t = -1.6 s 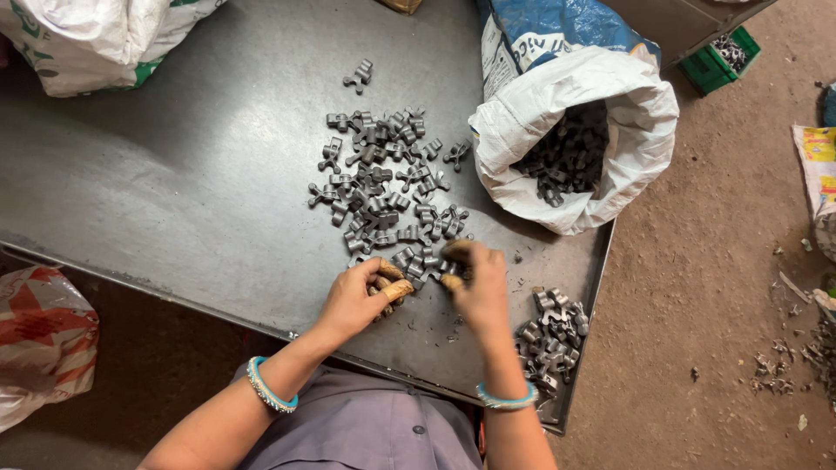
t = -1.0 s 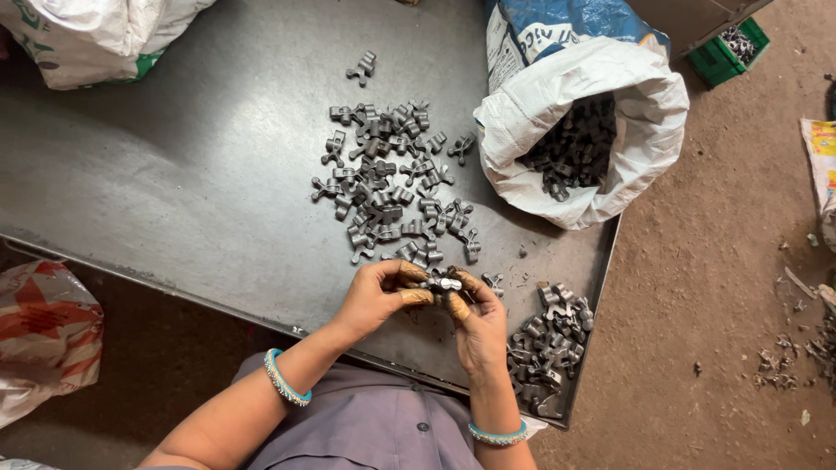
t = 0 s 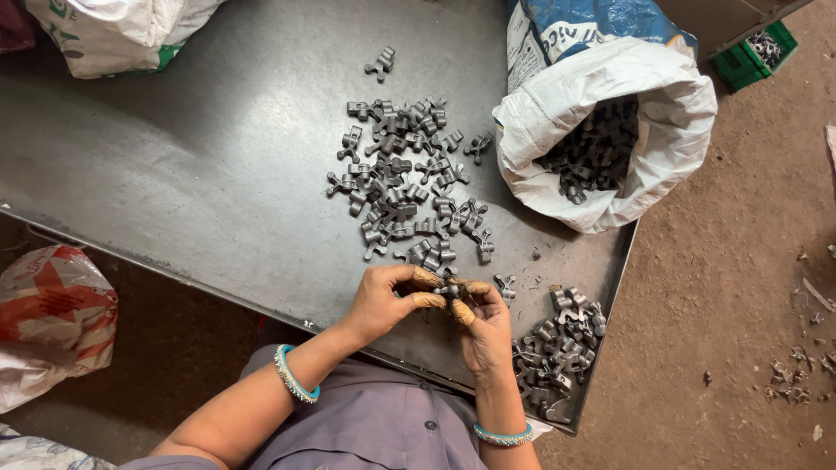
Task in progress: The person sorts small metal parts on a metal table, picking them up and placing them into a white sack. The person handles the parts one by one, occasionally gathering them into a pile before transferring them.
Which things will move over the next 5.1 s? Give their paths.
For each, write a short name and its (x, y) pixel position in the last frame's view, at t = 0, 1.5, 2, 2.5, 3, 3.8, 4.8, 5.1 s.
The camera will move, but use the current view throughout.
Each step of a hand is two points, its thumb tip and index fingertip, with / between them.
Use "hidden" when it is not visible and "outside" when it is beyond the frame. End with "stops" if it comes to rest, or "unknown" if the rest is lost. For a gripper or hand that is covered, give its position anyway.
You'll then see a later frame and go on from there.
small grey metal parts: hidden hidden (511, 293) (535, 243) hidden hidden hidden hidden
left hand: (434, 298)/(435, 282) (387, 248)/(354, 178) (367, 252)/(343, 176) (376, 257)/(343, 177) (369, 263)/(344, 189) (380, 286)/(357, 215) (406, 291)/(385, 233) (440, 294)/(434, 271)
right hand: (459, 304)/(468, 286) (528, 263)/(534, 249) (493, 297)/(520, 286) (528, 259)/(542, 232) (476, 297)/(467, 274) (492, 252)/(517, 220) (488, 291)/(493, 272) (477, 297)/(484, 284)

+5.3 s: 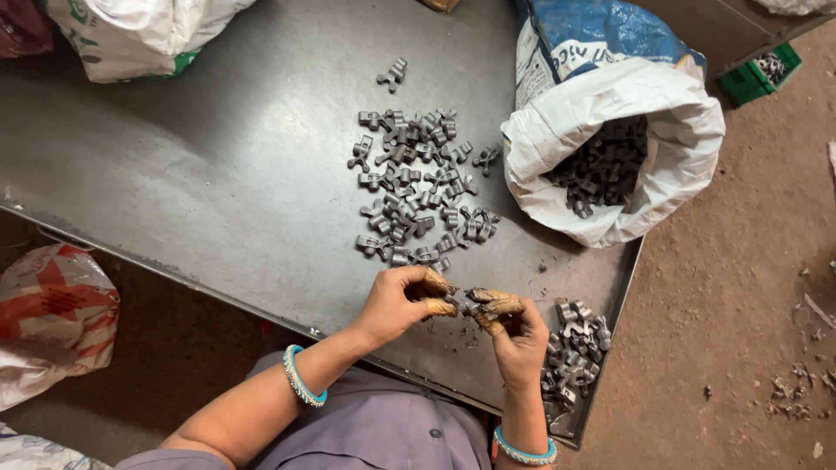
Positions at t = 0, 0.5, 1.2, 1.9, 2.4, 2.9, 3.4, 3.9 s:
small grey metal parts: hidden hidden (435, 289) (457, 305) hidden hidden hidden hidden
small grey metal parts: hidden hidden (431, 263) (431, 263) (430, 273) (461, 309) hidden hidden
small grey metal parts: hidden hidden (414, 299) (414, 299) (414, 299) (414, 299) (425, 299) (480, 295)
left hand: (449, 305)/(449, 291) (438, 312)/(430, 296) (395, 298)/(390, 234) (395, 293)/(391, 235) (395, 294)/(392, 236) (413, 299)/(398, 243) (400, 299)/(396, 243) (401, 300)/(397, 244)
right hand: (487, 315)/(493, 301) (453, 325)/(460, 297) (437, 303)/(437, 286) (471, 304)/(474, 281) (436, 288)/(439, 265) (475, 308)/(476, 286) (422, 310)/(436, 282) (493, 275)/(495, 259)

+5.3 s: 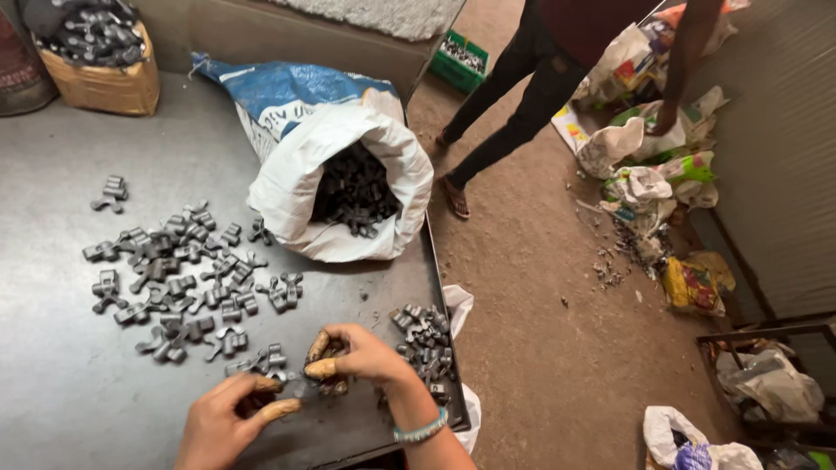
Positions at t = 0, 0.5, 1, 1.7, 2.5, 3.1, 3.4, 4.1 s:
pile of small grey metal parts: (183, 281) (183, 281) (192, 286) (198, 311) (201, 302) stops
small grey metal parts: (282, 291) (285, 296) (316, 360) (341, 352) hidden hidden hidden hidden
left hand: (289, 400)/(269, 386) (196, 334)/(116, 266) (206, 367)/(153, 291) (240, 384)/(200, 353) (217, 412)/(159, 345) (242, 415)/(204, 362) (245, 414)/(209, 363) (240, 395)/(211, 356)
right hand: (310, 359)/(312, 350) (274, 329)/(280, 292) (315, 390)/(320, 346) (332, 368)/(351, 344) (328, 328)/(332, 289) (319, 389)/(329, 360) (336, 374)/(330, 357) (301, 359)/(301, 337)

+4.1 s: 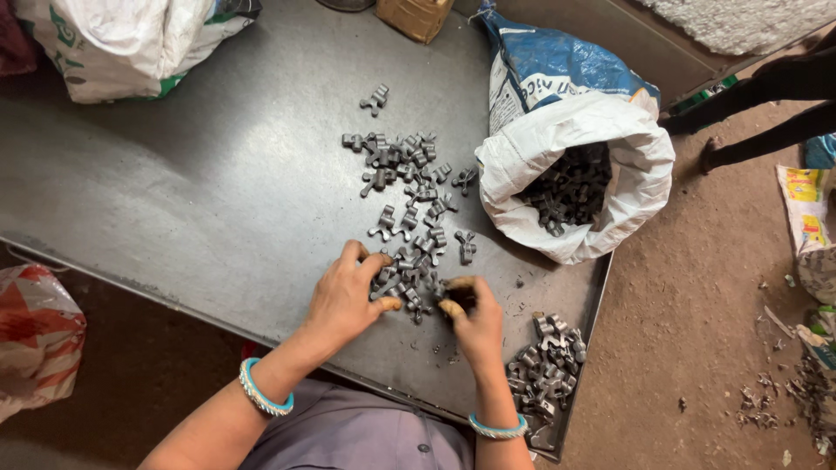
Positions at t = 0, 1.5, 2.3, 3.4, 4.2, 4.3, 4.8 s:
forked grey metal part: (376, 99) hidden (351, 143) stops
small grey metal parts: (447, 294) (480, 278) hidden hidden hidden hidden hidden
small grey metal parts: hidden hidden hidden hidden (457, 287) (463, 291) (447, 310)
left hand: (397, 305)/(392, 262) (430, 107)/(415, 84) (430, 167)/(440, 156) (406, 316)/(411, 250) (410, 308)/(414, 246) (414, 312)/(412, 248) (441, 308)/(440, 289)
right hand: (443, 303)/(453, 285) (491, 282)/(497, 268) (456, 200)/(456, 158) (498, 307)/(503, 291) (448, 299)/(466, 271) (453, 301)/(467, 280) (467, 308)/(461, 294)

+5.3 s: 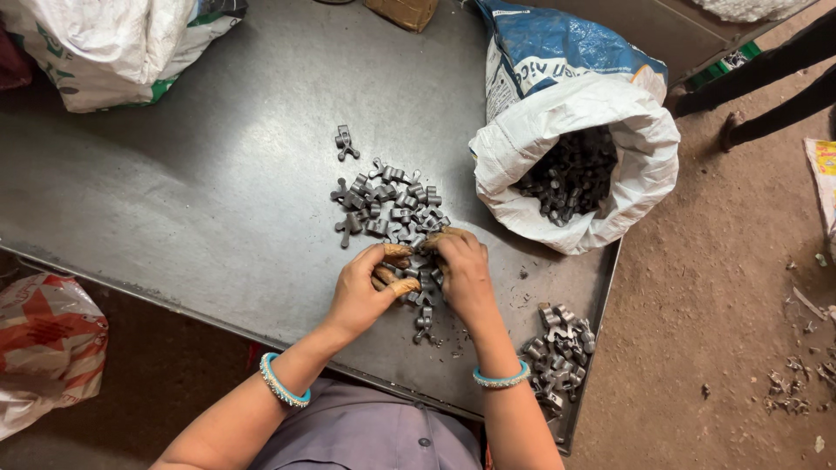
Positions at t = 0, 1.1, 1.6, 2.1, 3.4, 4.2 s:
small grey metal parts: hidden (440, 282) (459, 297) (490, 284) hidden hidden
left hand: (416, 283)/(407, 252) (406, 303)/(399, 264) (429, 317)/(427, 283) (423, 321)/(407, 293) (429, 313)/(419, 296) (410, 296)/(412, 275)
right hand: (446, 262)/(437, 243) (455, 289)/(461, 254) (474, 308)/(487, 289) (496, 279)/(498, 269) (456, 307)/(453, 302) (454, 330)/(463, 313)

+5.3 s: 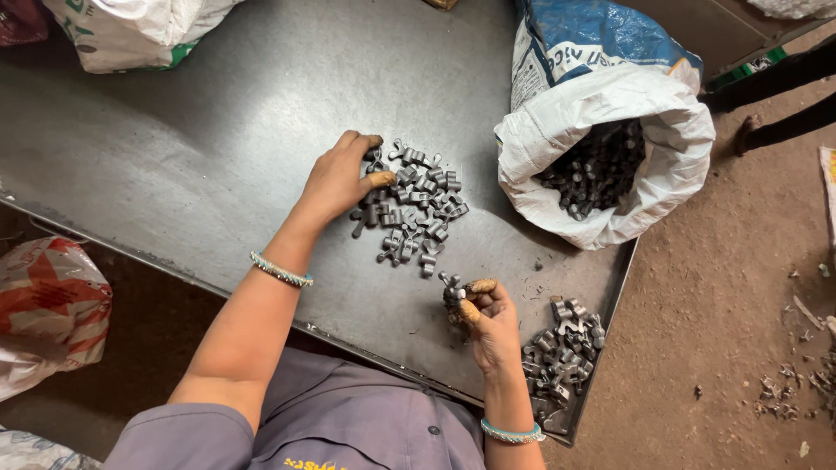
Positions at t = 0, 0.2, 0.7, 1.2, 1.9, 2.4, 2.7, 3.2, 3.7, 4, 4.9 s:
small grey metal parts: hidden hidden (440, 258) (461, 278) hidden hidden hidden hidden hidden hidden hidden
small grey metal parts: hidden hidden hidden hidden (450, 247) (485, 290) (488, 291) hidden hidden hidden hidden
small grey metal parts: hidden hidden hidden hidden hidden (448, 295) (448, 295) (455, 291) (470, 305) (584, 192) hidden
left hand: (392, 178)/(376, 139) (394, 196)/(373, 148) (375, 265)/(355, 175) (391, 297)/(377, 219) (392, 294)/(378, 221) (419, 301)/(405, 226) (403, 269)/(390, 212) (378, 242)/(361, 173) (394, 269)/(383, 207) (393, 266)/(384, 208) (434, 295)/(434, 260)
right hand: (462, 302)/(474, 290) (472, 301)/(476, 289) (422, 271)/(450, 240) (464, 290)/(476, 266) (441, 268)/(447, 239) (492, 303)/(497, 283) (504, 286)/(501, 273) (437, 299)/(468, 276) (483, 307)/(487, 283) (519, 267)/(546, 225) (489, 312)/(491, 300)

